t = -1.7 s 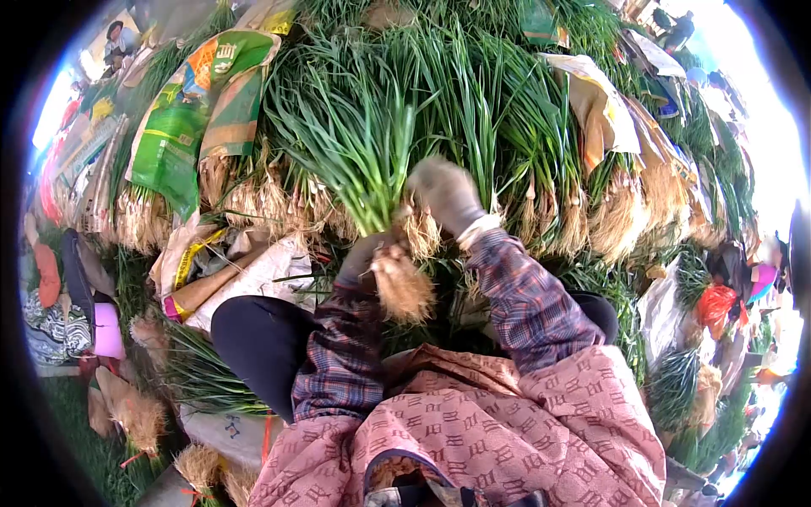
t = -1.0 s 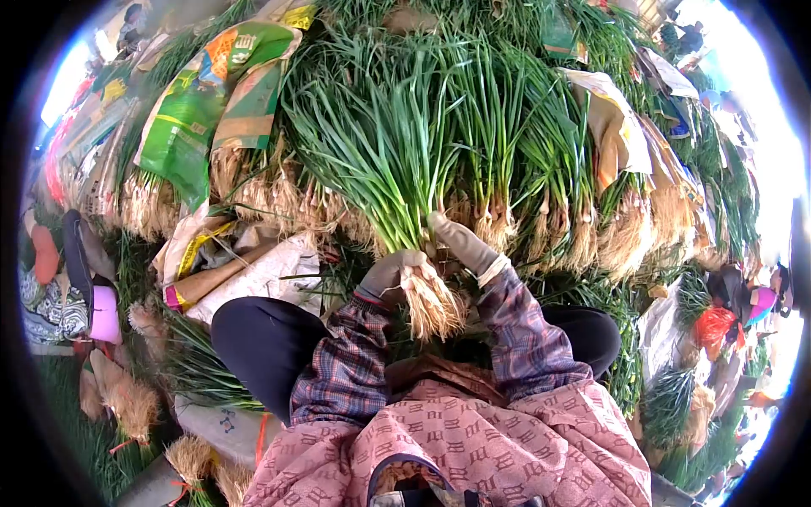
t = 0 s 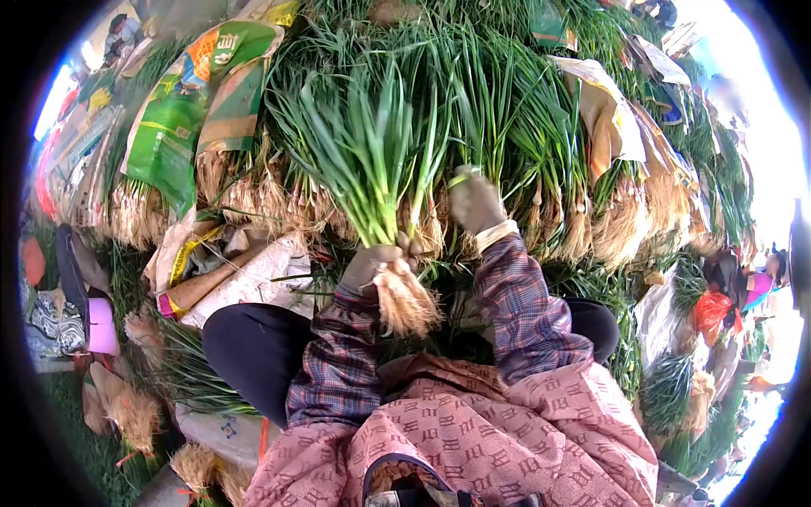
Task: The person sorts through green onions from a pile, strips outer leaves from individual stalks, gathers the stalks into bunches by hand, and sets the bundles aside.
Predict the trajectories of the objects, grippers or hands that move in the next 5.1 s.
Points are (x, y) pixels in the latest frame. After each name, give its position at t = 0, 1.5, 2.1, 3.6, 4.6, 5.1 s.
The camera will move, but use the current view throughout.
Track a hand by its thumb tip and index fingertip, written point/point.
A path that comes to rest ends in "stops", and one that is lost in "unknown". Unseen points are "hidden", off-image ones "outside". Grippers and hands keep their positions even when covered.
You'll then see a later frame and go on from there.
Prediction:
left hand: (391, 256)/(406, 242) (393, 239)/(411, 234) (393, 243)/(408, 236) (380, 241)/(397, 225) (372, 248)/(386, 247) (382, 244)/(398, 228)
right hand: (464, 170)/(460, 175) (434, 200)/(435, 194) (463, 159)/(456, 168) (491, 133)/(483, 137) (419, 158)/(415, 175) (462, 230)/(477, 221)

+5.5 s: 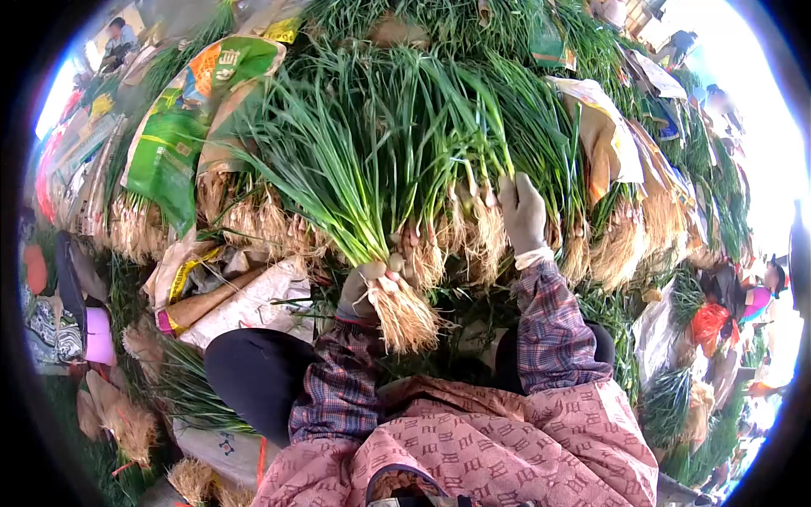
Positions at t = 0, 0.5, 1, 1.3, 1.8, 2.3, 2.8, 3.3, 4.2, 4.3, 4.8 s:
bunch of green onions: (356, 226) (370, 231) (362, 221) (360, 221) (372, 229) (372, 231) (350, 224) (370, 231) (371, 233) (371, 232) (355, 228)
green onion stalk: (499, 146) (422, 210) (407, 193) (417, 193) hidden hidden hidden hidden hidden hidden hidden
left hand: (380, 268)/(397, 244) (388, 267)/(403, 264) (363, 270)/(378, 261) (374, 271)/(396, 248) (399, 278)/(407, 270) (396, 277)/(403, 269) (364, 271)/(393, 237) (384, 268)/(398, 259) (394, 271)/(406, 279) (386, 269)/(399, 269) (343, 273)/(365, 251)
right hand: (501, 183)/(505, 196) (426, 249)/(442, 269) (398, 234)/(385, 191) (417, 200)/(404, 205) (418, 216)/(421, 217) (510, 207)/(495, 217) (449, 229)/(472, 221) (439, 260)/(438, 248) (421, 207)/(433, 217) (436, 200)/(431, 216) (443, 218)/(429, 217)

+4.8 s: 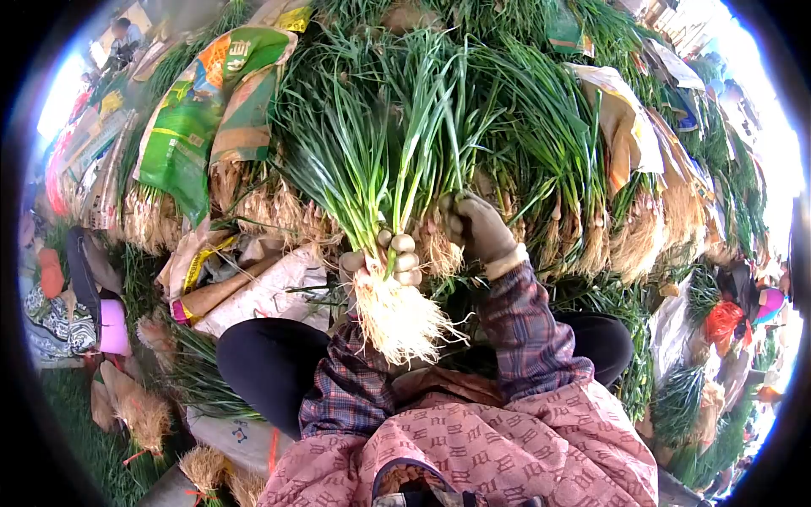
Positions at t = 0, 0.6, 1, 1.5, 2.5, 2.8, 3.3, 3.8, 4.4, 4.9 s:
left hand: (357, 262)/(380, 239) (392, 269)/(410, 259) (390, 268)/(401, 271) (381, 265)/(406, 245) (372, 271)/(405, 262) (369, 250)/(396, 245) (375, 257)/(395, 237) (373, 250)/(393, 235) (390, 246)/(413, 248) (377, 254)/(399, 232)
right hand: (460, 205)/(446, 204) (420, 186)/(411, 192) (423, 194)/(413, 203) (490, 233)/(477, 229) (420, 182)/(426, 192) (427, 222)/(435, 218) (430, 195)/(424, 188) (423, 183)/(431, 181) (405, 186)/(396, 193) (416, 167)/(409, 174)

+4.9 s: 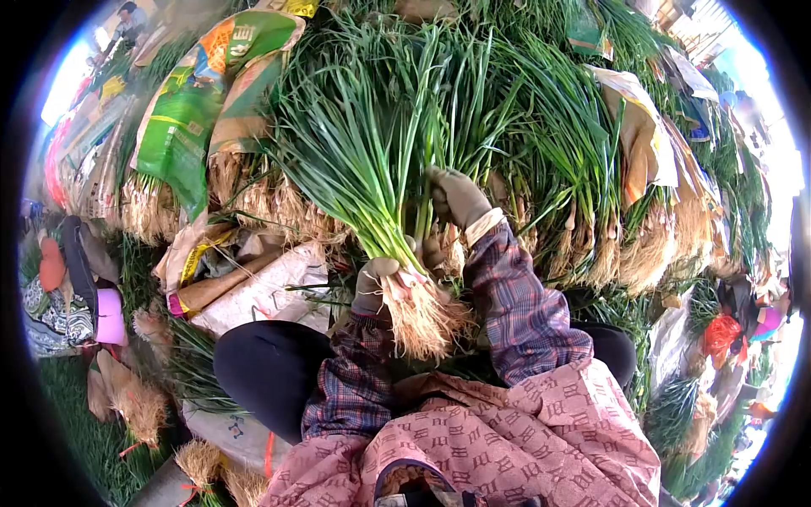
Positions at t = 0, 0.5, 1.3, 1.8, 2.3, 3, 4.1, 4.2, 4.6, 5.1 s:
bunch of green onions: (378, 223) (366, 233) (369, 233) (384, 228) (389, 231) (337, 229) (350, 233) (345, 235) (332, 238) (356, 235)
loose green onion leaf: hidden hidden hidden hidden hidden hidden (548, 138) (612, 155) hidden hidden
left hand: (386, 263)/(409, 239) (376, 269)/(400, 240) (372, 271)/(401, 244) (397, 271)/(418, 244) (393, 271)/(420, 275) (332, 282)/(358, 244) (352, 290)/(379, 278) (345, 289)/(374, 274) (330, 287)/(356, 243) (372, 274)/(396, 257)
right hand: (429, 169)/(421, 176) (481, 158)/(467, 165) (463, 186)/(463, 180) (480, 207)/(484, 201) (446, 207)/(450, 211) (423, 182)/(427, 174) (572, 139)/(568, 136) (622, 160)/(615, 149) (429, 188)/(426, 187) (439, 179)/(431, 198)

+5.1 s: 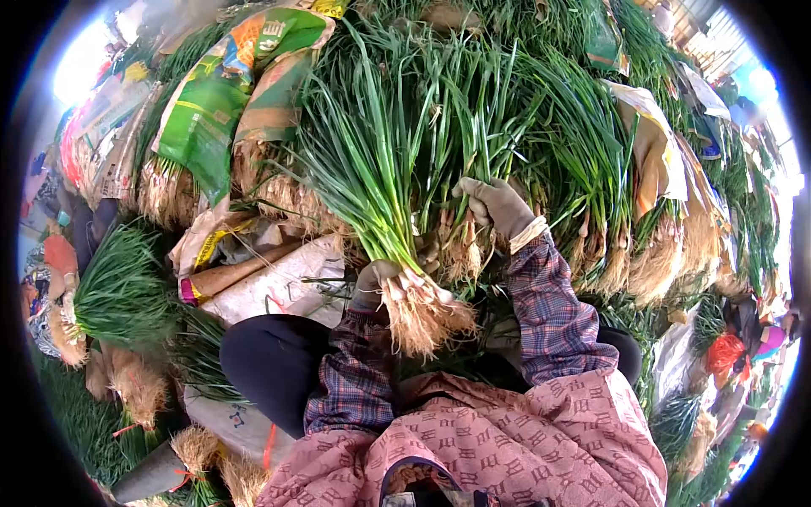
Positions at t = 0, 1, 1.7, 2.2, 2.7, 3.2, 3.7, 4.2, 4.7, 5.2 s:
bunch of green onions: (381, 226) (392, 228) (416, 227) (404, 224) (397, 213) (396, 222) (392, 227) (396, 231) (407, 243) (403, 235)
left hand: (396, 265)/(419, 250) (403, 272)/(433, 229) (422, 270)/(442, 273) (392, 276)/(432, 252) (417, 295)/(441, 255) (423, 303)/(448, 261) (383, 280)/(422, 245) (398, 277)/(420, 268) (419, 275)/(435, 281) (416, 277)/(440, 273)
right hand: (465, 178)/(456, 196) (542, 183)/(537, 184) (455, 216)/(466, 223) (473, 203)/(467, 200) (454, 218)/(453, 209) (520, 181)/(514, 175) (444, 247)/(435, 250) (462, 203)/(466, 206) (516, 175)/(510, 182) (443, 206)/(436, 214)

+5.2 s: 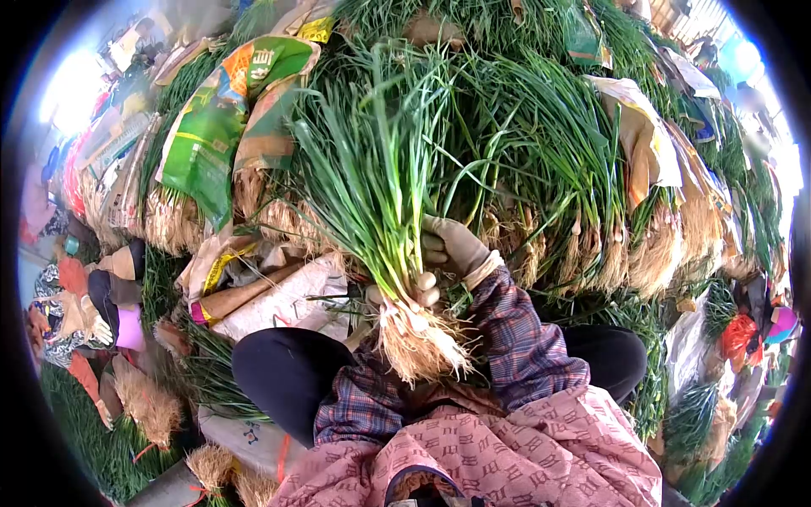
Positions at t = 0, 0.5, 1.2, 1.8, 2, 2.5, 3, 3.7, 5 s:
bunch of green onions: (393, 247) (411, 250) (397, 236) (169, 391) hidden hidden hidden (270, 401) (209, 403)
left hand: (408, 286)/(431, 282) (420, 289)/(445, 277) (437, 289)/(454, 277) (255, 223)/(277, 196) (73, 319)/(62, 274) unknown
right hand: (430, 217)/(423, 225) (615, 219)/(606, 219) (459, 264)/(456, 238) (466, 258)/(454, 246) (441, 254)/(429, 245) (343, 298)/(333, 170) (481, 171)/(478, 183) (504, 210)/(495, 216) (392, 241)/(408, 247)

